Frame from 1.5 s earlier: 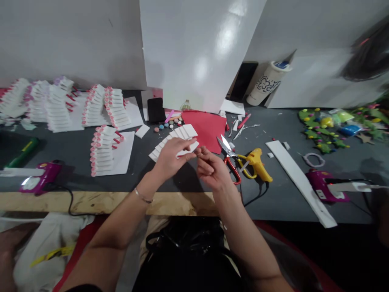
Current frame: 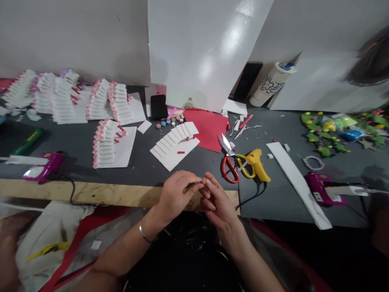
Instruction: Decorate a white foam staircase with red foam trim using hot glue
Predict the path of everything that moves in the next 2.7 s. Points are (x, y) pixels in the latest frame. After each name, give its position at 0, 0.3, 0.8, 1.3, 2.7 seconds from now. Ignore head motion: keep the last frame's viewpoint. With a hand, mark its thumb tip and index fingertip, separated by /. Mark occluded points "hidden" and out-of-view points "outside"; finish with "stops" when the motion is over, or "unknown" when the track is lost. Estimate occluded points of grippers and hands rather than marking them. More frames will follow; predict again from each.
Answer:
left hand: (200, 185)/(201, 183) (198, 185)/(199, 187) (189, 179)/(186, 191) (175, 170)/(181, 169) (185, 157)/(190, 155)
right hand: (206, 180)/(206, 177) (204, 182)/(209, 180) (201, 180)/(201, 175) (222, 181)/(216, 183) (255, 172)/(259, 166)

